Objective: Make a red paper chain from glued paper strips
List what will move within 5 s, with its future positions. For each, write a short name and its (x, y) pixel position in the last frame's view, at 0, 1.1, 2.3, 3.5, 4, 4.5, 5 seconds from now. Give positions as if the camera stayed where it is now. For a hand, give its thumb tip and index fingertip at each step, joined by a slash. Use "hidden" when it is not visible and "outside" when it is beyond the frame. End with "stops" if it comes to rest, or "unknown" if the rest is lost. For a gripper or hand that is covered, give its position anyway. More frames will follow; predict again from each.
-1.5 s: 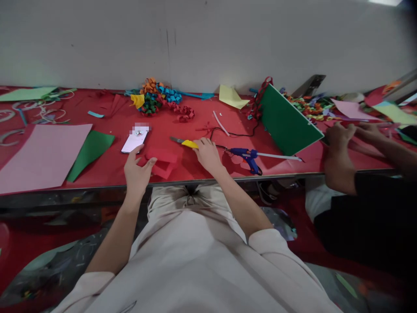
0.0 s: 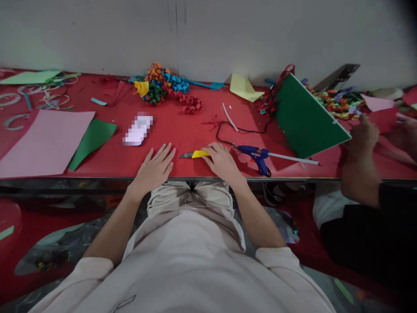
yellow utility knife: (199, 154) (192, 151) (184, 133) (190, 135) (190, 135) (191, 135) (207, 157)
red paper sheet: (173, 162) (172, 162) (170, 160) (166, 144) (168, 159) (165, 154) (164, 153)
left hand: (170, 164)/(176, 149) (167, 166)/(174, 150) (165, 175)/(165, 159) (152, 153)/(154, 154) (161, 171)/(163, 158) (155, 154)/(156, 158) (155, 153)/(152, 156)
right hand: (203, 157)/(200, 150) (196, 153)/(193, 147) (184, 149)/(182, 140) (184, 149)/(184, 153) (182, 150)/(181, 146) (199, 142)/(196, 134) (223, 161)/(212, 154)

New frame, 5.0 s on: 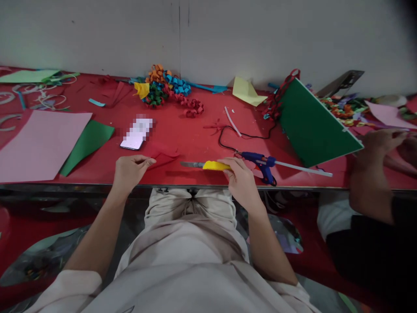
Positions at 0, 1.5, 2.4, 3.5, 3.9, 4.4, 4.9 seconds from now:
yellow utility knife: (210, 165) (197, 154) (191, 158) (188, 141) (201, 146) stops
red paper sheet: (164, 158) (173, 167) (171, 169) (168, 167) (166, 170) (172, 173) (177, 175)
left hand: (154, 159)/(151, 161) (167, 173)/(175, 158) (167, 169)/(174, 159) (168, 173)/(169, 158) (162, 178)/(162, 167) (163, 186)/(160, 162) (167, 183)/(163, 161)
right hand: (227, 169)/(215, 162) (203, 157)/(199, 151) (198, 161)/(195, 154) (193, 144)/(194, 139) (177, 167)/(172, 160) (191, 185)/(188, 185) (207, 157)/(206, 157)

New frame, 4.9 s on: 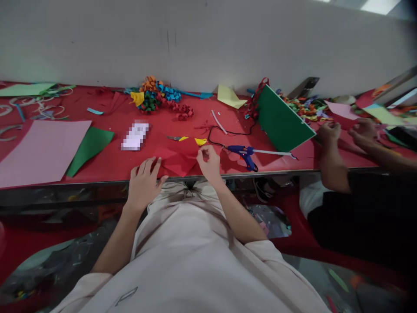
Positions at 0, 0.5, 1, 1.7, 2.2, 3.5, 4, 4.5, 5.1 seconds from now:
small red paper piece: (188, 151) (194, 140) (185, 130) (182, 137) (184, 139) (181, 140) (184, 142) (183, 144) (186, 136)
left hand: (166, 177)/(162, 158) (179, 153)/(174, 140) (178, 127)/(179, 126) (178, 130)/(178, 129) (181, 132)/(181, 132) (179, 130)/(173, 136) (183, 133)/(180, 134) (179, 129)/(181, 135) (187, 147)/(184, 132)
right hand: (199, 152)/(198, 152) (207, 146)/(207, 146) (195, 127)/(191, 124) (188, 132)/(188, 127) (189, 133)/(186, 131) (188, 132)/(185, 133) (189, 136)/(185, 135) (189, 135)/(186, 137) (193, 129)/(190, 126)

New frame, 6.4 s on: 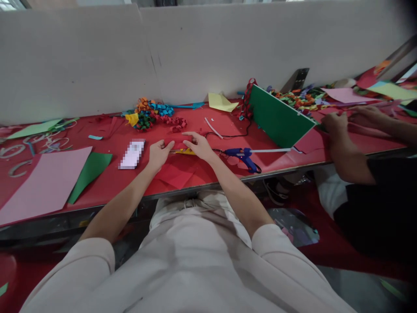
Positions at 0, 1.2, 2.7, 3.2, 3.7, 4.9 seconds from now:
left hand: (176, 141)/(172, 144) (178, 144)/(176, 144) (183, 158)/(172, 131) (178, 144)/(174, 141) stops
right hand: (184, 141)/(182, 134) (181, 144)/(180, 143) (185, 138)/(183, 139) (181, 145)/(180, 137) (182, 143)/(181, 137) unknown

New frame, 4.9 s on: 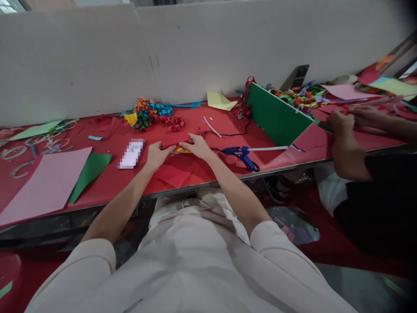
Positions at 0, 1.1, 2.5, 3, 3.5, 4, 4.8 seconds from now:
small red paper piece: (177, 143) (177, 143) (180, 171) (180, 174) (181, 145) (186, 153) (181, 152)
left hand: (178, 145)/(174, 143) (170, 142)/(172, 141) (178, 164)/(178, 164) (178, 169)/(176, 168) (178, 143)/(177, 143) (175, 149)/(174, 151) (172, 153)/(173, 146)

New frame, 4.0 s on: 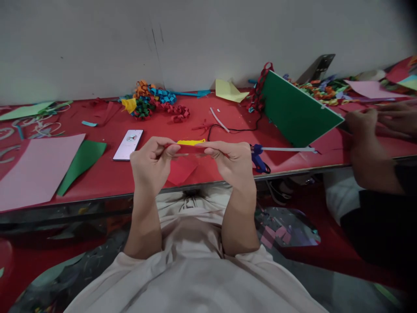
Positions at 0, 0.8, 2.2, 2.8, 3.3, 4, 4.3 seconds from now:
left hand: (178, 144)/(176, 145) (174, 149)/(176, 140) (183, 148)/(179, 148) (184, 151)/(181, 146) (184, 150)/(184, 149) (182, 145)/(182, 144) (182, 145)/(178, 146)
right hand: (203, 149)/(195, 148) (198, 148)/(190, 142) (193, 147)/(190, 145) (192, 149)/(189, 148) (187, 152)/(186, 153) (196, 144)/(192, 148) (193, 145)/(188, 146)

